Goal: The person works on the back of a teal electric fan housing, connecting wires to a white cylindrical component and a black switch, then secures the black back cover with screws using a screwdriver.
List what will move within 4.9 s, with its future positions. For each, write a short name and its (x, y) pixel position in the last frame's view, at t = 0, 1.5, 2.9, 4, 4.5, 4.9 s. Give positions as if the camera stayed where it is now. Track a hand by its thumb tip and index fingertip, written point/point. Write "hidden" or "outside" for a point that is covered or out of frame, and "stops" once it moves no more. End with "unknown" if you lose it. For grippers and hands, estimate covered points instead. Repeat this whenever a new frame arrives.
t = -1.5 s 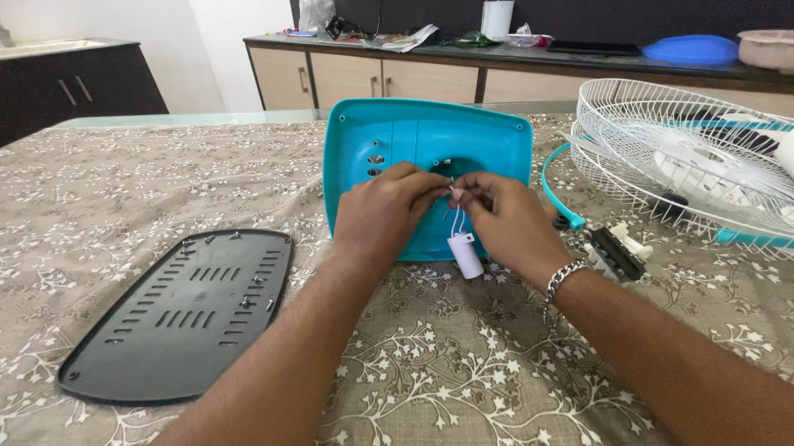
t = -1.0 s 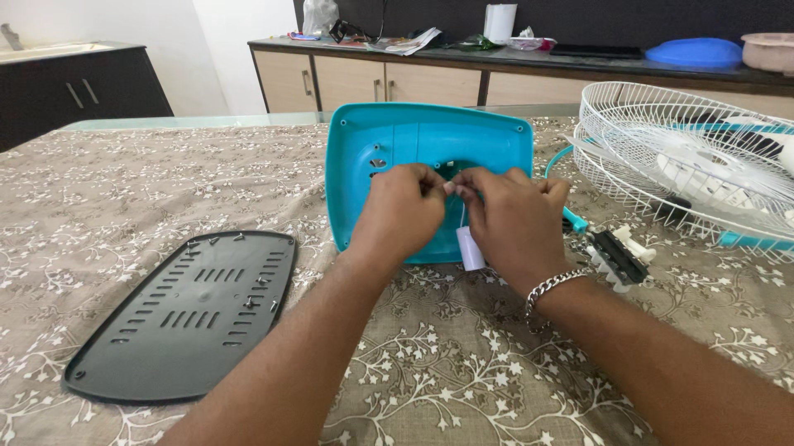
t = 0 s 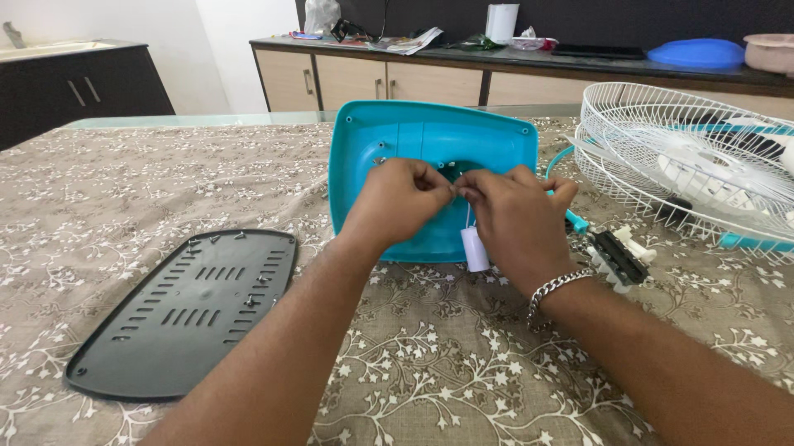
white cylindrical capacitor: (475, 249) (478, 247) (473, 239) (468, 230) (474, 238) (471, 236)
left hand: (447, 192)/(441, 192) (452, 184)/(448, 180) (448, 185)/(440, 187) (452, 172)/(455, 186) (454, 182)/(452, 189) (356, 130)/(325, 113)
right hand: (467, 190)/(462, 187) (471, 192)/(465, 185) (465, 180)/(462, 177) (462, 179)/(462, 175) (465, 200)/(477, 174) (459, 261)/(486, 215)

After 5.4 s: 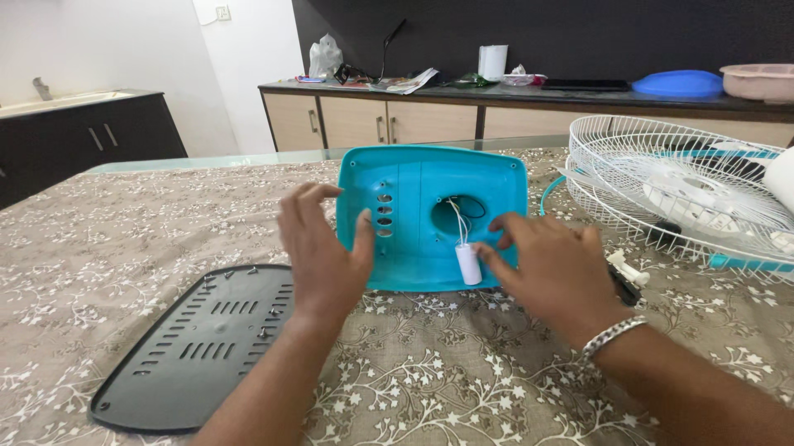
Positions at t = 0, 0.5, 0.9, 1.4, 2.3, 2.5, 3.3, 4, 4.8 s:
white cylindrical capacitor: (468, 264) (468, 264) (468, 264) (468, 264) (468, 264) (468, 264) (468, 264) (469, 261) (440, 225)
small metal screw: hidden hidden hidden (289, 328) (286, 327) (287, 326) (487, 240) (521, 214) (479, 218)
left hand: (366, 213)/(334, 189) (444, 246)/(423, 230) (287, 247)/(287, 253) (270, 307)/(264, 297) (278, 335)/(273, 326) (285, 333)/(276, 327) (486, 247)/(493, 211) (478, 272)/(446, 238) (451, 234)/(441, 199)
right hand: (477, 253)/(491, 234) (539, 239)/(549, 242) (510, 245)/(531, 246) (477, 274)/(495, 271) (466, 299)/(481, 292) (467, 299)/(481, 294) (497, 244)/(475, 243) (528, 225)/(520, 223) (496, 241)/(488, 226)

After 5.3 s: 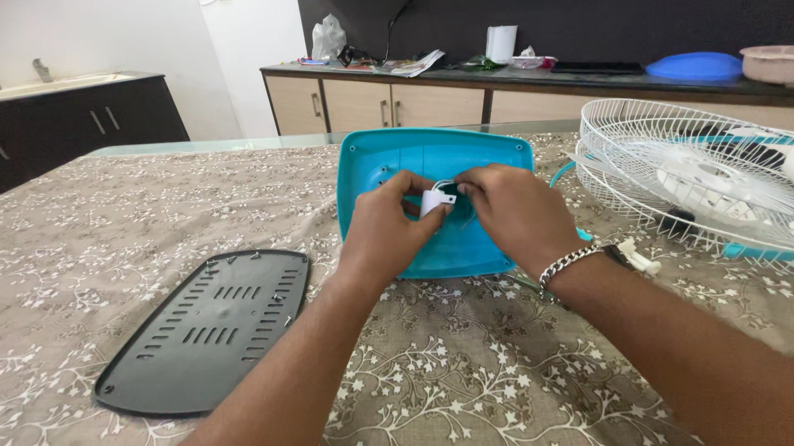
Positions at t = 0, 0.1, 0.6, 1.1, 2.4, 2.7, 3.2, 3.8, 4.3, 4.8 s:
white cylindrical capacitor: (433, 206) (436, 201) (433, 216) (431, 199) (424, 194) stops
small metal screw: (455, 183) (455, 182) (454, 185) (453, 187) (442, 183) stops
left hand: (445, 210)/(429, 190) (448, 205)/(432, 184) (446, 220)/(445, 197) (446, 199)/(434, 182) (434, 191)/(425, 175) (435, 190)/(428, 173) (437, 192)/(430, 178) stops
right hand: (467, 191)/(462, 185) (468, 190)/(460, 183) (456, 187)/(455, 182) (460, 188)/(454, 179) (451, 188)/(444, 190) (447, 187)/(443, 188) (447, 183)/(446, 187) stops

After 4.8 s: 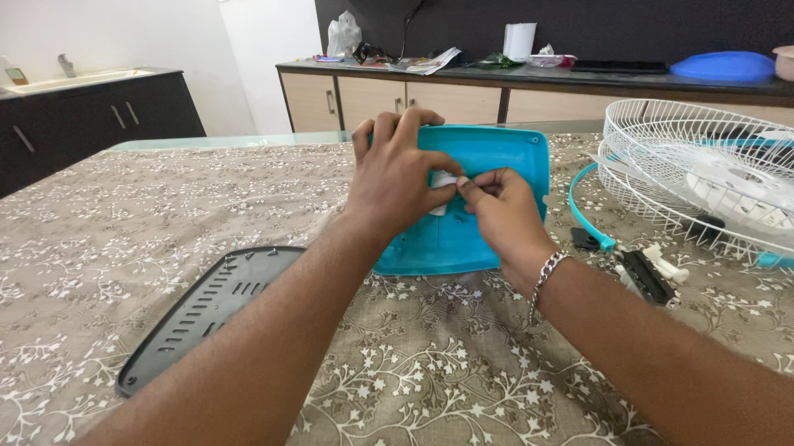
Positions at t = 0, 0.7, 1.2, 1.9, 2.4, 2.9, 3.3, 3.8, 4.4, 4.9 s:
green screwdriver: (581, 303) (581, 303) (547, 243) (530, 143) (500, 193) (496, 193) (491, 196) (477, 183) hidden hidden
right hand: (460, 179)/(468, 185) (550, 303)/(571, 276) (528, 236)/(535, 252) (513, 143)/(510, 136) (478, 205)/(480, 183) (478, 202)/(478, 182) (473, 206)/(472, 188) (472, 199)/(469, 161) (452, 213)/(433, 178) (469, 210)/(452, 174)

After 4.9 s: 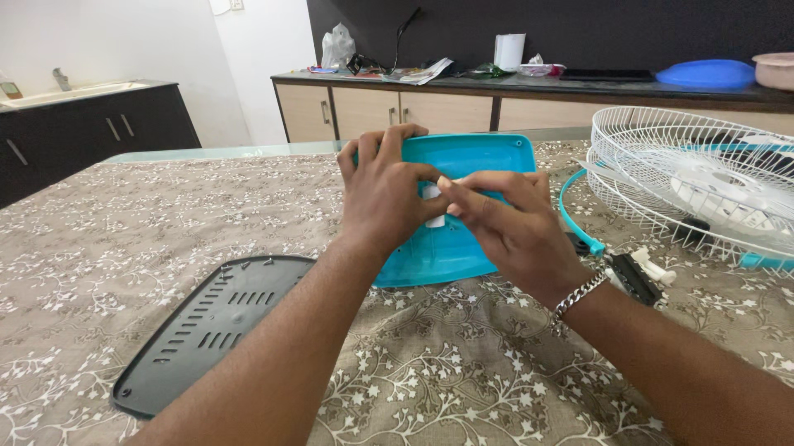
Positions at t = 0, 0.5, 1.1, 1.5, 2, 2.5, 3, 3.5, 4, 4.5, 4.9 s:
green screwdriver: hidden (458, 201) (460, 198) (461, 196) (469, 188) (478, 181) (528, 293) (522, 311) stops
black push-button switch: (634, 280) (634, 280) (634, 280) (634, 280) (634, 280) (634, 280) (634, 280) (634, 280) (634, 285) (524, 191) (422, 213)
left hand: (449, 201)/(437, 183) (446, 203)/(436, 185) (443, 203)/(434, 187) (446, 203)/(438, 186) (445, 206)/(443, 185) (447, 207)/(441, 187) (379, 148)/(374, 127) (308, 212)/(306, 209) (368, 217)/(352, 190) (371, 184)/(366, 194) (380, 196)/(392, 205)
right hand: (463, 218)/(446, 183) (460, 218)/(451, 177) (460, 221)/(449, 175) (468, 220)/(461, 171) (463, 229)/(437, 214) (466, 193)/(482, 145) (472, 292)/(471, 270) (509, 265)/(541, 259) (613, 281)/(640, 277) (540, 190)/(531, 177) (417, 227)/(440, 187)

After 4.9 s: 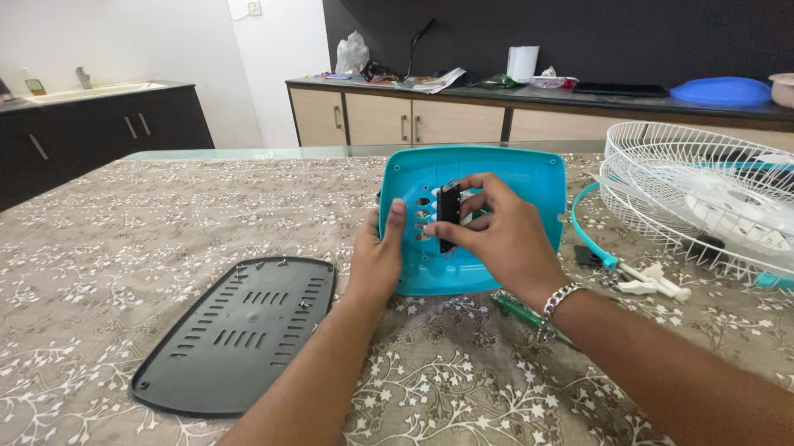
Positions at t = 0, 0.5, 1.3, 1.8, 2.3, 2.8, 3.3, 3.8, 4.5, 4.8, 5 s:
black push-button switch: (447, 219) (425, 219) (427, 222) (422, 216) (422, 216) (422, 216) (422, 216) (422, 216) (424, 222) stops
small metal screw: hidden hidden (304, 303) (304, 303) (305, 298) (312, 279) (408, 228) (424, 238) (446, 243) (439, 245) (447, 227)
left hand: (398, 201)/(408, 210) (417, 220)/(412, 209) (419, 235)/(408, 214) (345, 225)/(337, 221) (306, 309)/(298, 296) (315, 284)/(305, 283) (396, 239)/(404, 223) (424, 246)/(430, 196) (433, 209)/(418, 181) (431, 211)/(414, 183) (431, 210)/(412, 186)
right hand: (435, 233)/(458, 194) (423, 236)/(441, 195) (438, 240)/(452, 221) (428, 252)/(441, 242) (412, 276)/(420, 270) (400, 286)/(410, 281) (422, 223)/(406, 232) (434, 235)/(429, 237) (455, 240)/(449, 246) (447, 244)/(442, 247) (458, 230)/(451, 226)

